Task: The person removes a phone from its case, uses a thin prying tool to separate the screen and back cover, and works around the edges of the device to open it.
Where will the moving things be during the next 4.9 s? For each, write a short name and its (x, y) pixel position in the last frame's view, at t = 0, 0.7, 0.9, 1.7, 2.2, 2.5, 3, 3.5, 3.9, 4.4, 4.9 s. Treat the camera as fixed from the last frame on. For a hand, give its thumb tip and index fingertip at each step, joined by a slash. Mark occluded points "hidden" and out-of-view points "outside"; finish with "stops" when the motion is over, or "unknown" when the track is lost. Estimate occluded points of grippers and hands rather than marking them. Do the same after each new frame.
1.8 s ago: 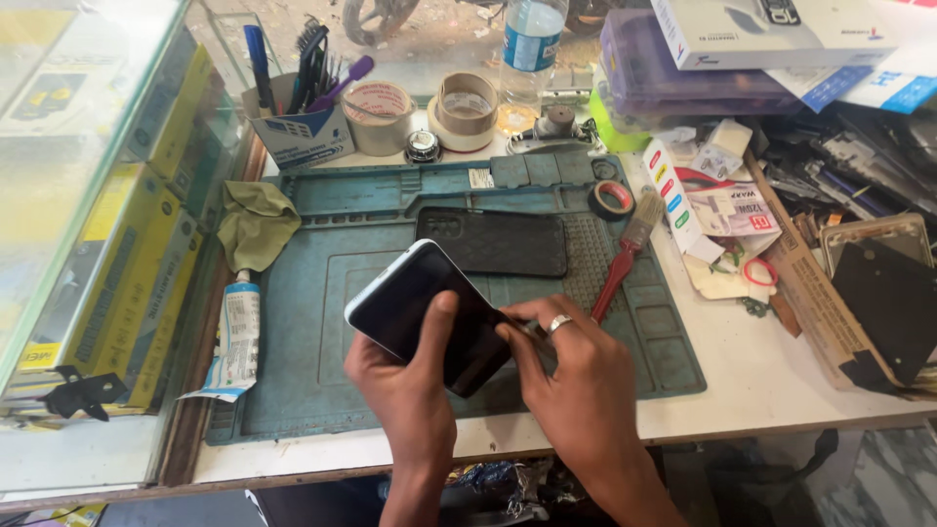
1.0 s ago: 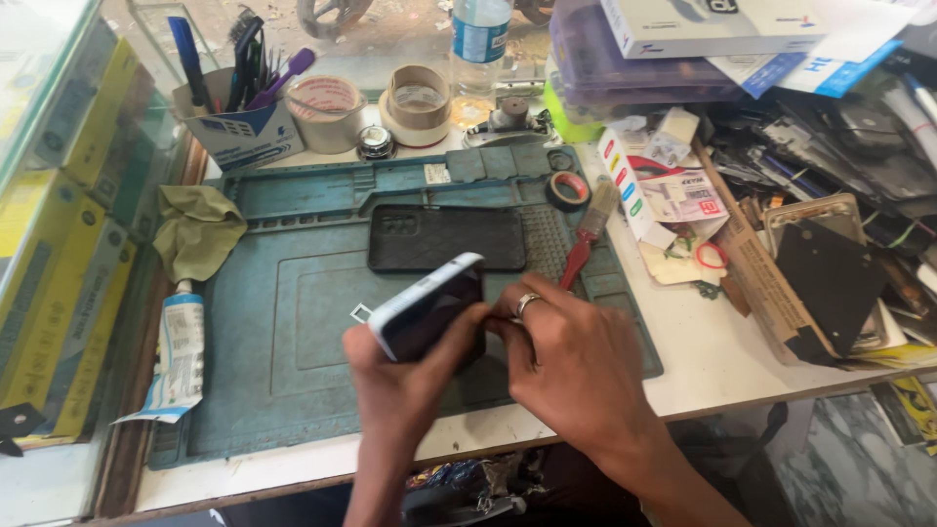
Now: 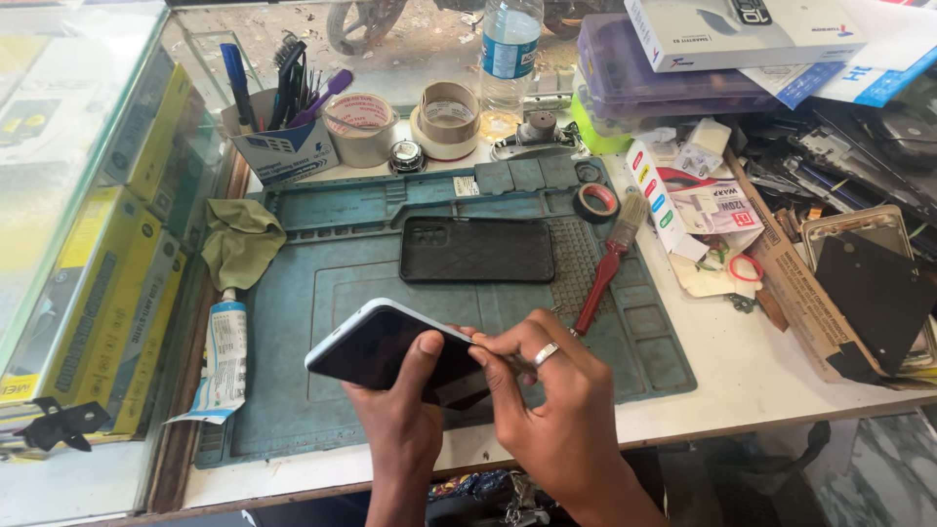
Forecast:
light blue smartphone: (398, 354) (443, 341) (451, 348) (449, 362) (417, 371) (454, 343) (465, 342) (463, 360) (453, 367) (459, 369) (471, 367)
thin pry tool with tape-wrapped handle: (518, 366) (540, 350) (543, 359) (540, 368) (537, 371) (542, 356) hidden hidden hidden hidden hidden
left hand: (436, 341)/(428, 336) (482, 338)/(470, 323) (490, 339)/(470, 342) (491, 351)/(473, 346) (476, 352)/(451, 321) (456, 305)/(463, 303) (462, 298)/(453, 338) (499, 330)/(475, 339) (498, 347)/(478, 351) (505, 344)/(475, 322) (518, 351)/(488, 335)
right hand: (478, 348)/(492, 350) (509, 333)/(519, 340) (504, 332)/(510, 338) (508, 339)/(511, 338) (494, 335)/(506, 339) (504, 318)/(519, 325) (516, 315)/(531, 323) (538, 322)/(552, 327) (538, 329)/(552, 333) (512, 337)/(522, 326) (533, 336)/(540, 333)

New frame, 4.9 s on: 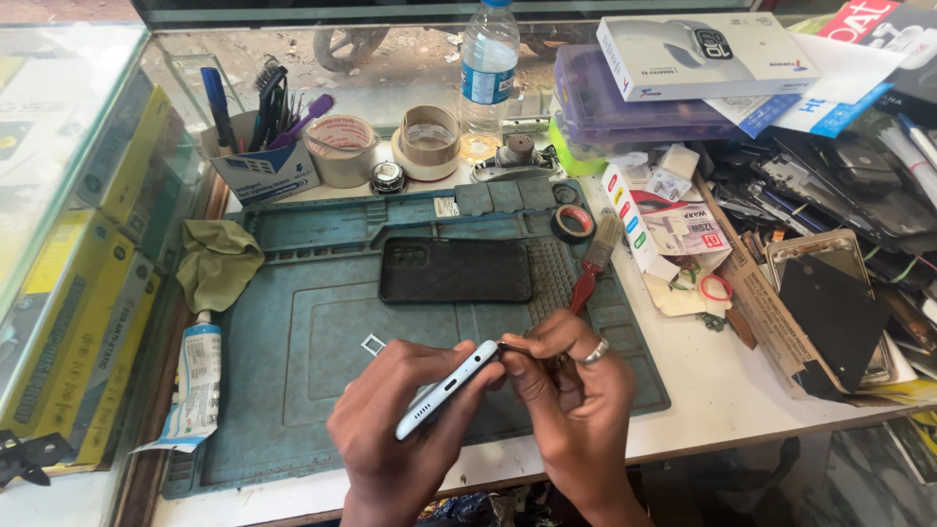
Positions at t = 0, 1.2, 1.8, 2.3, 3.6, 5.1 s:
light blue smartphone: (447, 391) (455, 395) (489, 382) (463, 374) (459, 372) (507, 357)
thin pry tool with tape-wrapped handle: hidden hidden hidden hidden (561, 350) (541, 345)
left hand: (493, 373)/(463, 358) (501, 373)/(463, 377) (520, 360)/(493, 365) (491, 346)/(462, 356) (408, 406)/(495, 333) (505, 400)/(515, 283)
right hand: (509, 358)/(516, 355) (533, 353)/(545, 360) (556, 354)/(560, 346) (521, 325)/(531, 327) (534, 355)/(521, 334) (555, 381)/(545, 352)

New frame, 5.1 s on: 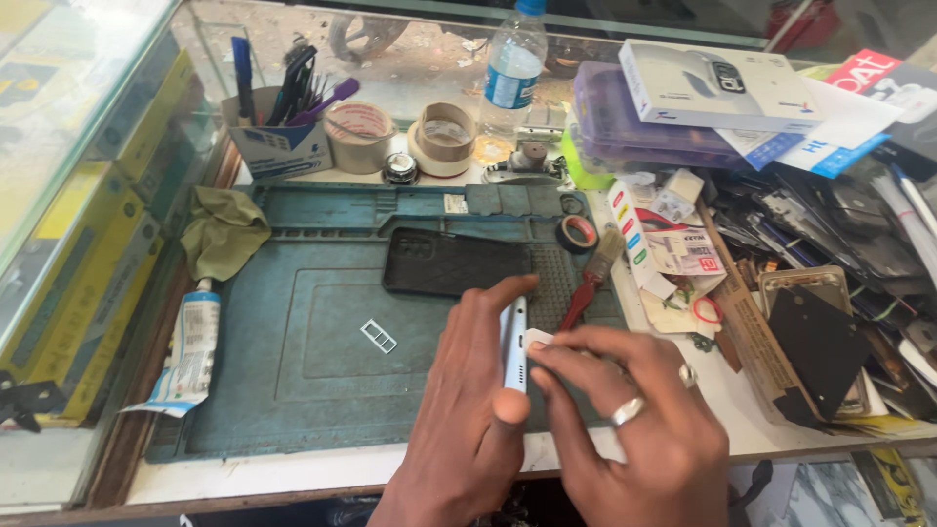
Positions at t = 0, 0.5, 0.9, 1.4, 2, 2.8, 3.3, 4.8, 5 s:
light blue smartphone: (515, 348) (544, 364) (550, 368) (531, 336) (529, 311) (538, 336) (527, 354) (448, 358) (449, 362)
thin pry tool with tape-wrapped handle: (545, 343) (653, 437) (591, 399) (541, 347) (575, 328) (617, 306) (620, 306) hidden hidden
left hand: (518, 385)/(525, 281) (543, 376)/(544, 309) (540, 366)/(550, 312) (488, 288)/(556, 295) (515, 259)/(548, 284) (548, 282)/(544, 337) (547, 292)/(546, 335) (514, 336)/(517, 306) (526, 342)/(512, 302)
right hand: (554, 379)/(549, 350) (575, 391)/(570, 414) (568, 408)/(571, 410) (569, 349)/(558, 332) (588, 335)/(564, 306) (589, 329)/(592, 316) (582, 337)/(590, 322) (544, 334)/(549, 326) (548, 337)/(552, 328)

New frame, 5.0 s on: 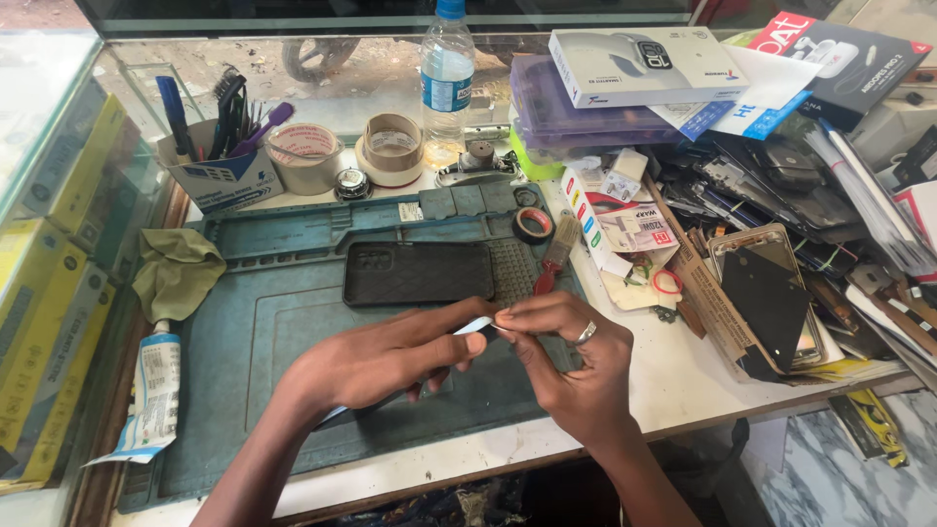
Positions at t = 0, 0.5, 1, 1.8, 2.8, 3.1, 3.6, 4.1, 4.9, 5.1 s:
light blue smartphone: (416, 369) (440, 359) (449, 354) (427, 363) (435, 351) (422, 372) (423, 349) (328, 359) (314, 384) (308, 386)
thin pry tool with tape-wrapped handle: hidden hidden hidden hidden (558, 319) (552, 337) (542, 364) (516, 379) (473, 403) (461, 394)
left hand: (484, 339)/(475, 301) (493, 355)/(486, 300) (491, 356)/(484, 291) (473, 361)/(464, 275) (473, 332)/(488, 295) (475, 337)/(505, 293) (375, 394)/(304, 347) (324, 345)/(290, 329) (318, 364)/(280, 372) (306, 371)/(278, 378)
right hand: (508, 331)/(508, 321) (517, 328)/(524, 335) (525, 322)/(518, 318) (505, 296)/(508, 299) (522, 328)/(516, 317) (492, 333)/(489, 309) (515, 323)/(521, 321) (461, 421)/(429, 366) (432, 373)/(441, 370) (420, 375)/(431, 373)

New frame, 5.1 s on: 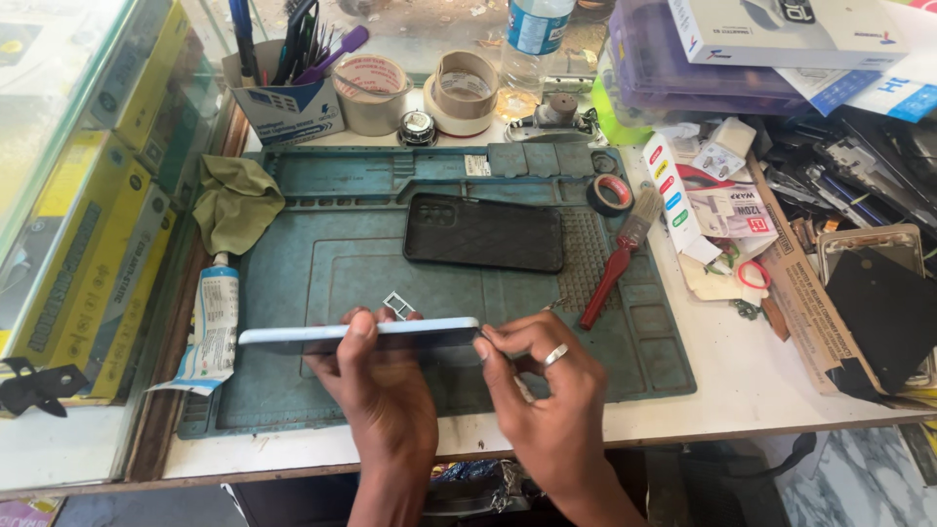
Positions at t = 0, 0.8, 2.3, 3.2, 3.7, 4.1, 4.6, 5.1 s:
light blue smartphone: (362, 338) (361, 357) (360, 380) (337, 363) (334, 360) (338, 357) (351, 344) (334, 346)
left hand: (363, 323)/(331, 325) (391, 333)/(312, 345) (399, 353)/(321, 358) (380, 341)/(271, 352) (376, 337)/(257, 350) (387, 332)/(273, 345) (410, 320)/(272, 335) (369, 321)/(249, 330)
right hand: (482, 343)/(494, 343) (483, 324)/(494, 329) (477, 334)/(487, 330) (464, 329)/(474, 331) (460, 323)/(468, 326) (464, 322)/(467, 329) (478, 334)/(465, 320) (452, 319)/(465, 329)

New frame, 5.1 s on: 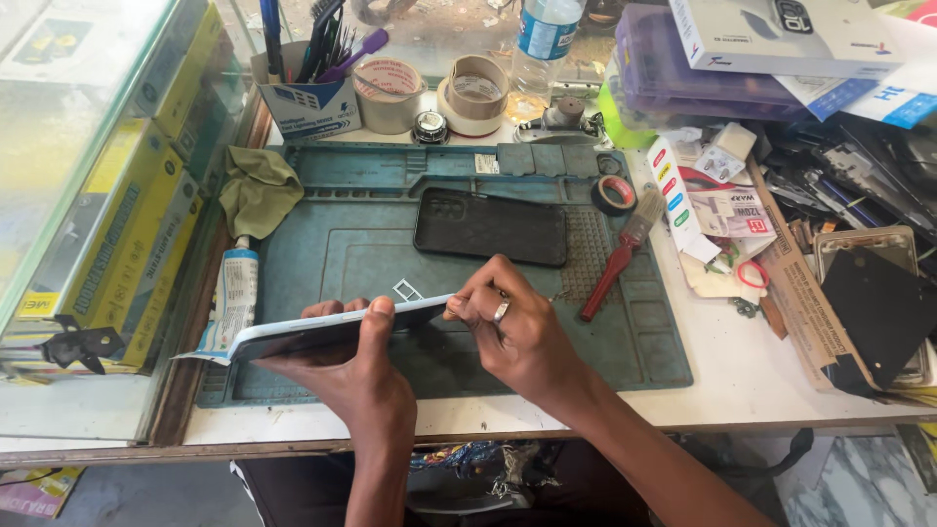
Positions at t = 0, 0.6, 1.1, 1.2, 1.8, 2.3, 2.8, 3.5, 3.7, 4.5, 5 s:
light blue smartphone: (346, 329) (331, 323) (290, 325) (284, 322) (343, 338) (355, 346) (311, 323) (389, 313) (383, 318) (392, 345) (394, 346)
thin black plastic sheet: (878, 312) (878, 312) (878, 312) (878, 312) (881, 309) outside (794, 284) (587, 327) (575, 326) (453, 442) (448, 439)
left hand: (380, 306)/(267, 311) (372, 299)/(244, 323) (329, 325)/(245, 327) (313, 322)/(250, 323) (306, 319)/(301, 341) (294, 318)/(303, 333) (341, 290)/(324, 280) (390, 298)/(363, 293) (374, 306)/(360, 301) (295, 320)/(380, 314) (310, 325)/(382, 321)
right hand: (459, 307)/(471, 315) (458, 322)/(446, 298) (434, 299)/(451, 309) (431, 301)/(448, 310) (733, 265)/(759, 244) outside (773, 312)/(746, 305) (523, 334)/(527, 320) (506, 343)/(518, 327) (491, 435)/(511, 431) (488, 423)/(506, 428)

